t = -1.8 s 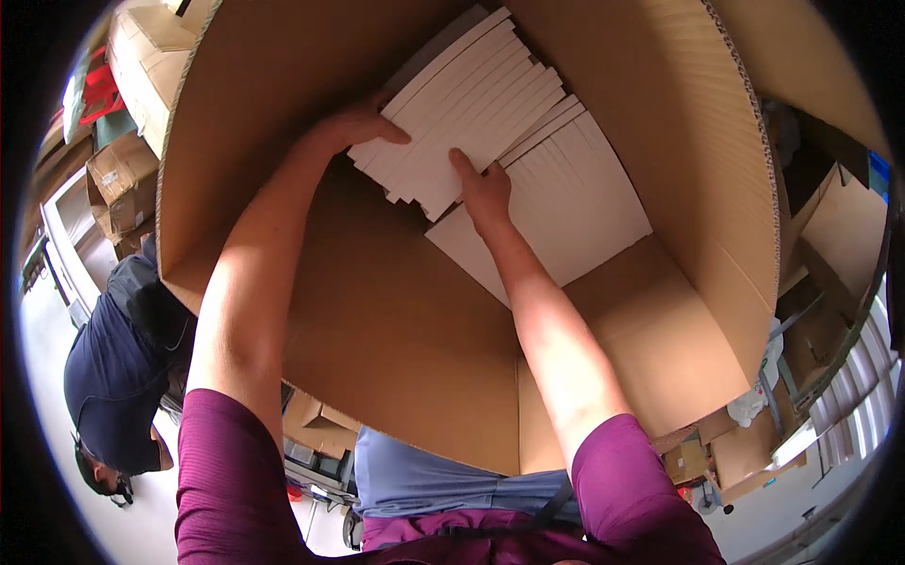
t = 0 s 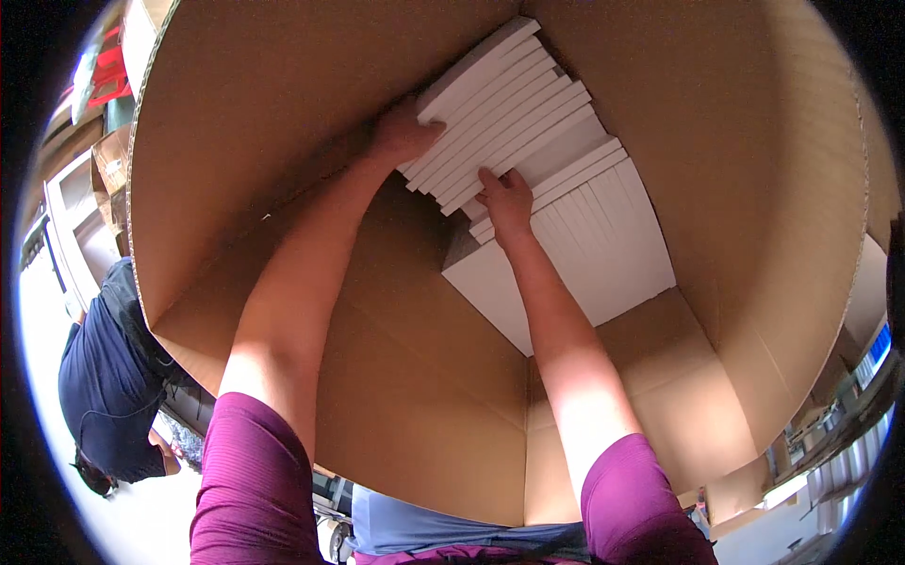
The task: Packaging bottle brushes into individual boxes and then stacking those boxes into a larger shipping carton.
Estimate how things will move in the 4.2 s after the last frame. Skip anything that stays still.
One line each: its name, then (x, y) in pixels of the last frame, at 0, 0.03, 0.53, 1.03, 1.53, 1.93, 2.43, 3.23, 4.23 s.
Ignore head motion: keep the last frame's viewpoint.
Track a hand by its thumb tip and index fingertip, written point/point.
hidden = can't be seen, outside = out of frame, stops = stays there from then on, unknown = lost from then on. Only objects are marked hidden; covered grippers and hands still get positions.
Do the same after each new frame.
large bunch of white boxes: (495, 116) (494, 115) (494, 115) (496, 115) (499, 116) (483, 110) (473, 115) (486, 116) (487, 112)
left hand: (445, 128)/(425, 102) (444, 125)/(422, 103) (435, 115)/(414, 111) (425, 108)/(420, 107) (426, 114)/(407, 116) (398, 126)/(374, 152) (383, 121)/(373, 139) (418, 198)/(413, 202) (401, 186)/(423, 187)
right hand: (480, 166)/(482, 172) (481, 167)/(483, 173) (487, 169)/(488, 182) (487, 166)/(486, 183) (484, 168)/(488, 184) (512, 159)/(549, 147) (539, 141)/(571, 144) (546, 178)/(556, 154) (543, 179)/(554, 157)

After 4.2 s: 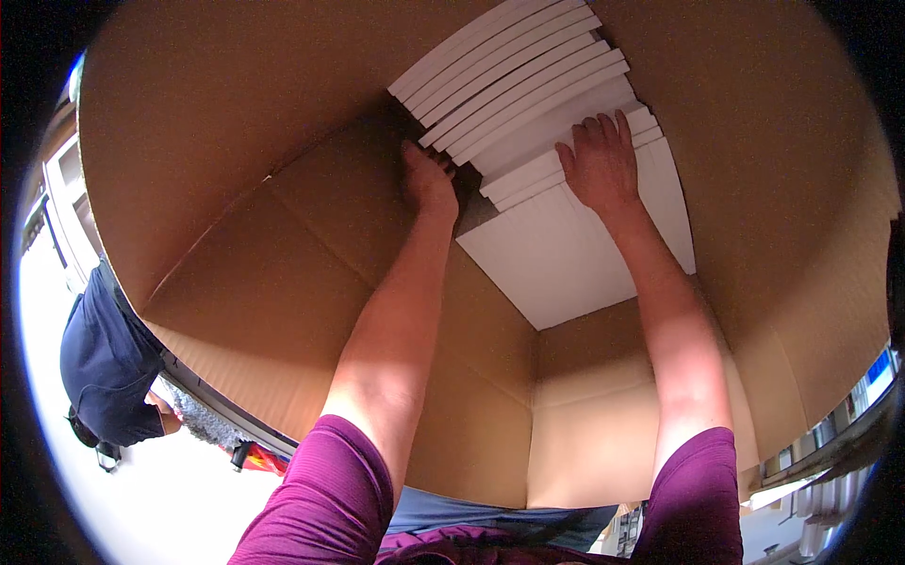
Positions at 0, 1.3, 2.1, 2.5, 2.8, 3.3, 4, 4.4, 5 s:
left hand: (407, 145)/(431, 146) (416, 107)/(426, 118) (470, 170)/(466, 179) (475, 150)/(460, 150) (483, 146)/(461, 146) (484, 136)/(462, 141) (481, 136)/(463, 138) (483, 140)/(462, 140) (481, 148)/(463, 146)
right hand: (563, 147)/(576, 124) (559, 102)/(582, 89) (560, 137)/(578, 124) (548, 121)/(560, 96) (570, 143)/(580, 131) (571, 142)/(575, 122) stops

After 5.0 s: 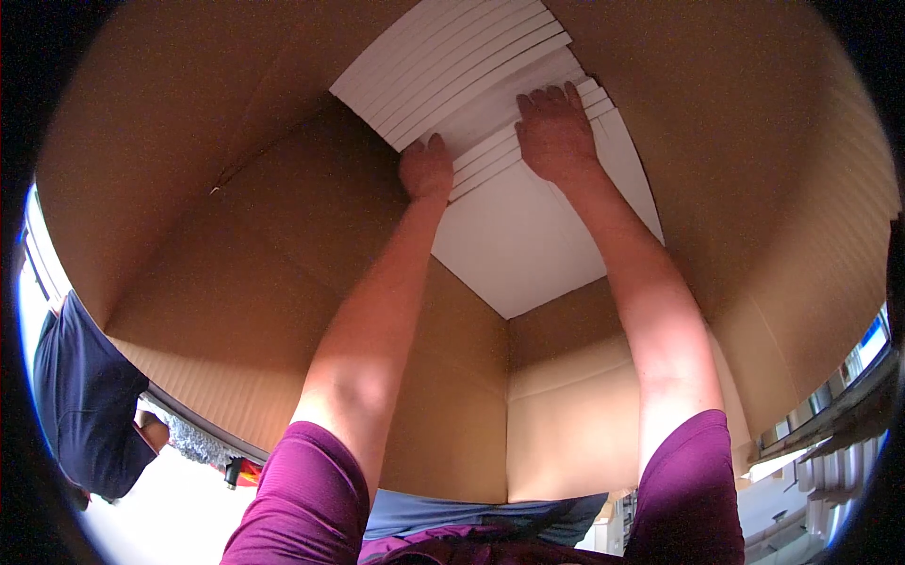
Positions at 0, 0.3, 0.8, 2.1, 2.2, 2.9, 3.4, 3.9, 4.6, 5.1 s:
left hand: (446, 140)/(429, 139) (432, 156)/(425, 167) (488, 199)/(489, 202) (830, 475)/(818, 426) (830, 469)/(818, 426) (826, 457)/(819, 441) (820, 462)/(817, 444) (814, 463)/(808, 450) (803, 471)/(799, 449) (798, 471)/(798, 446)
right hand: (529, 123)/(533, 102) (523, 147)/(525, 123) (522, 296)/(523, 277) (806, 487)/(819, 468) (810, 483)/(822, 461) (811, 478)/(821, 449) (811, 477)/(825, 451) (809, 477)/(823, 453) (804, 474)/(817, 449) (830, 458)/(843, 451)

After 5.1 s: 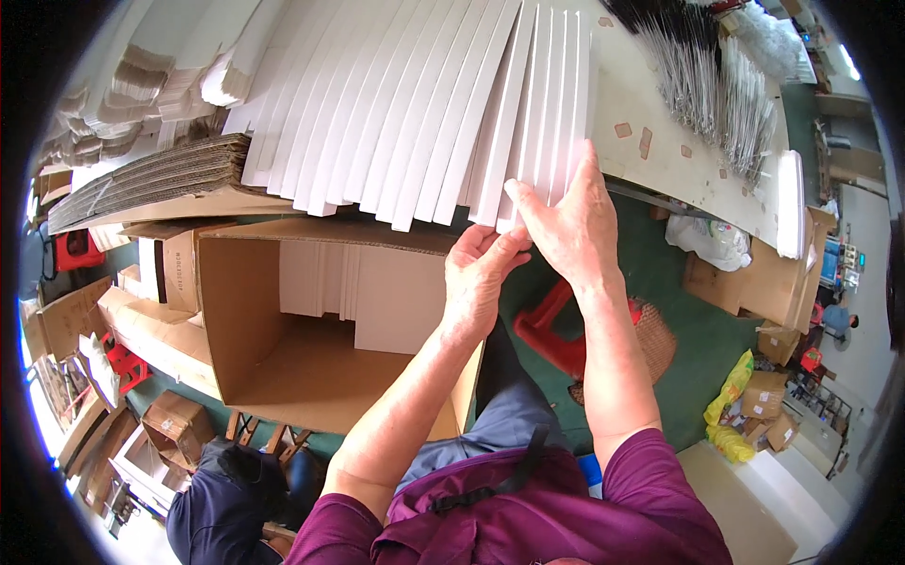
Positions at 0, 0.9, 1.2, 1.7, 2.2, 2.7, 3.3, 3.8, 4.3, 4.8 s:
small bunch of white boxes: (552, 116) (686, 169) (314, 285) (317, 350) (322, 301) (325, 302) (312, 300) (320, 302) stops
left hand: (513, 230)/(513, 224) (532, 285)/(517, 231) (351, 403)/(355, 324) (336, 357)/(335, 355) (338, 325)/(319, 317) (338, 327)/(320, 317) (331, 329)/(308, 318) (335, 331)/(315, 318) stops
right hand: (522, 186)/(592, 144) (657, 246)/(669, 194) (404, 414)/(406, 311) (353, 387)/(349, 365) (403, 313)/(407, 296) (367, 270)/(356, 257) (366, 280)/(363, 262) stops

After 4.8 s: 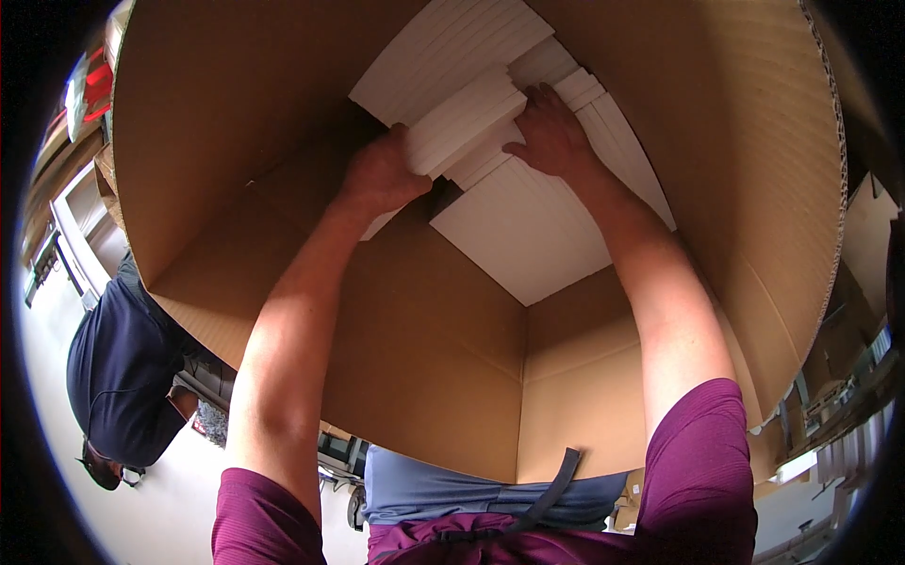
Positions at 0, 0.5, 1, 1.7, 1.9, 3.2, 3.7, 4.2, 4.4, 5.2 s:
small bunch of white boxes: (444, 136) (444, 135) (452, 131) (466, 130) (471, 124) (467, 127) (504, 116) (495, 100) stops
left hand: (418, 180)/(401, 140) (421, 177)/(403, 140) (428, 177)/(412, 146) (445, 177)/(424, 138) (453, 169)/(432, 127) (386, 155)/(400, 166) (410, 127)/(427, 147) (434, 125)/(415, 145) (436, 123)/(419, 145) (450, 145)/(446, 166)
right hand: (511, 143)/(517, 108) (519, 143)/(515, 115) (522, 137)/(518, 114) (520, 126)/(524, 107) (521, 126)/(535, 107) (488, 130)/(494, 89) (515, 104)/(523, 62) unknown

